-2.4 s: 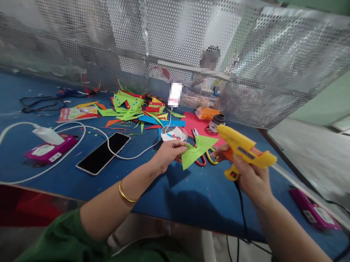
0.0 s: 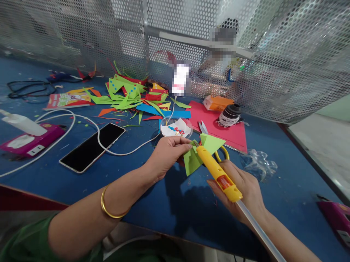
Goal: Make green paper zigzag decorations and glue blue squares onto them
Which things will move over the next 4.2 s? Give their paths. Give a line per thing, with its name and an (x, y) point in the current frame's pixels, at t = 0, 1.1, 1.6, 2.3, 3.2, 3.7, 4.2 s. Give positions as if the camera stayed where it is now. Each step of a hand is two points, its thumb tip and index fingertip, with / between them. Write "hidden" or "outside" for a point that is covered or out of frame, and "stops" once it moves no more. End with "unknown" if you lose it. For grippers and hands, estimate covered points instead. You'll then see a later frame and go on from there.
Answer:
yellow hot glue gun: (219, 174) (219, 173) (218, 173) (218, 172) (272, 149) (270, 156) (276, 165)
folded green paper piece: (199, 151) (199, 150) (200, 150) (198, 148) (200, 159) (207, 164) (203, 172)
left hand: (192, 146)/(194, 147) (193, 146)/(194, 146) (193, 145)/(195, 147) (191, 145)/(194, 144) (195, 152)/(197, 152) (199, 160)/(203, 161) (199, 164)/(201, 166)
right hand: (209, 177)/(216, 176) (209, 176)/(218, 178) (209, 177)/(219, 179) (209, 175)/(219, 178) (259, 155)/(269, 161) (258, 157)/(262, 153) (212, 162)/(206, 150)

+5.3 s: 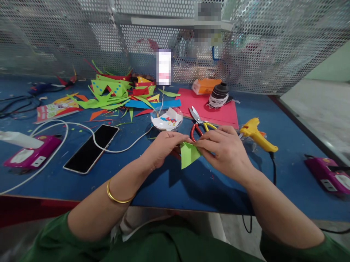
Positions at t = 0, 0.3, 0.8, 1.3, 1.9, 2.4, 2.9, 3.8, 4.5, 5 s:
folded green paper piece: (190, 154) (194, 151) (196, 154) (197, 153) (196, 153) (195, 151) (196, 148) (193, 150) stops
left hand: (190, 140)/(193, 144) (192, 143)/(194, 143) (195, 153)/(194, 149) (193, 156)/(193, 149) (200, 152)/(192, 152) (194, 148)/(189, 152) (194, 131)/(190, 148) (194, 142)/(195, 140) (196, 145)/(192, 140) (194, 145)/(193, 142)
right hand: (200, 143)/(195, 147) (201, 142)/(200, 130) (200, 146)/(198, 134) (200, 145)/(198, 134) (202, 143)/(200, 134) (202, 140)/(201, 133) (207, 134)/(204, 130) (202, 139)/(199, 134) (207, 134)/(205, 130) (251, 139)/(263, 143)

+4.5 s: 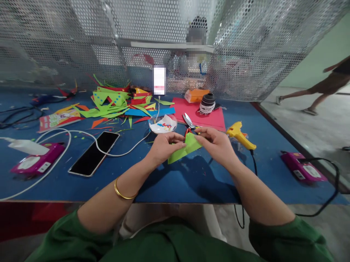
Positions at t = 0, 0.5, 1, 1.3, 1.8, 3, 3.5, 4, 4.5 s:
yellow hot glue gun: (239, 135) (237, 133) (255, 123) (204, 136) (214, 132) (196, 147) (195, 148) stops
folded green paper piece: (187, 147) (186, 147) (190, 153) (191, 155) (189, 146) (176, 141) stops
left hand: (188, 145)/(185, 141) (187, 145)/(186, 143) (187, 148)/(189, 148) (184, 150)/(189, 150) (188, 142)/(177, 122) (172, 135)/(175, 134) (173, 135)/(175, 134) (173, 135)/(172, 134) (173, 136)/(172, 135)
right hand: (196, 135)/(196, 132) (237, 140)/(246, 142) (229, 130)/(237, 131) (191, 144)/(197, 142) (197, 141)/(202, 138) (191, 163)/(192, 150) (188, 162)/(193, 153) (187, 160)/(194, 151) (186, 160)/(195, 150)

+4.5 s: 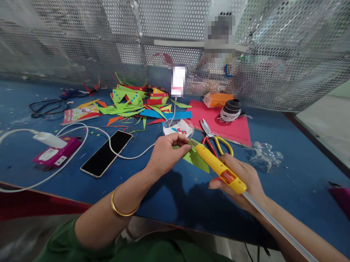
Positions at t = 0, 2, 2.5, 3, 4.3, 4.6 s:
yellow hot glue gun: (220, 168) (247, 141) (267, 148) (274, 155) stops
folded green paper piece: (196, 156) (195, 153) (197, 156) (197, 160) (202, 161) (203, 160)
left hand: (191, 146)/(190, 145) (190, 145)/(188, 144) (193, 148)/(191, 147) (192, 148)/(194, 150) (198, 150)/(195, 158) (198, 149)/(197, 155)
right hand: (210, 185)/(218, 170) (232, 150)/(232, 152) (259, 154)/(275, 157) (205, 146)/(202, 152) (200, 154)/(202, 149) (199, 154)/(201, 147)

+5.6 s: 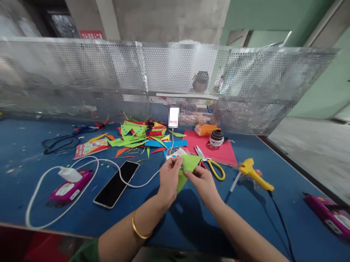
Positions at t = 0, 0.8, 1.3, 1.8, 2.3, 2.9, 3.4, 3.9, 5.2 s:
folded green paper piece: (185, 170) (190, 174) (190, 175) (190, 175) (190, 176) (190, 176) (193, 176) (193, 177) (199, 169)
left hand: (184, 156)/(182, 161) (192, 161)/(189, 166) (191, 160)/(191, 164) (192, 161)/(190, 160) (192, 162)/(187, 158) (190, 159)/(186, 157) (185, 154)/(185, 160) (186, 158)/(184, 171) (199, 167)/(195, 174)
right hand: (181, 172)/(183, 170) (188, 172)/(186, 172) (188, 172)/(186, 172) (189, 173)/(189, 176) (190, 174)/(189, 177) (190, 174)/(190, 179) (193, 173)/(190, 171) (193, 174)/(189, 172) (200, 165)/(200, 171)

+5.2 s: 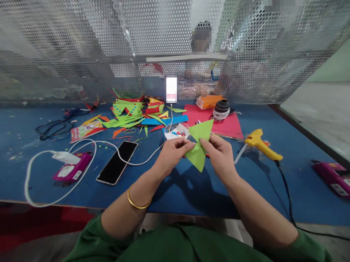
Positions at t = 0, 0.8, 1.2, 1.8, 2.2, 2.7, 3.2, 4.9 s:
folded green paper piece: (199, 143) (205, 142) (207, 144) (207, 150) (206, 154) (189, 188) (191, 185) (190, 188)
left hand: (198, 142)/(194, 149) (201, 150)/(200, 143) (198, 146)/(200, 145) (203, 155)/(203, 154) (202, 156)/(203, 156) (189, 179)/(191, 182) (185, 195)/(187, 183) (181, 185)/(182, 183)
right hand: (200, 139)/(199, 146) (209, 136)/(210, 144) (210, 141)/(213, 151) (210, 144)/(213, 154) (203, 151)/(203, 154) (201, 195)/(193, 182) (199, 193)/(195, 183) unknown

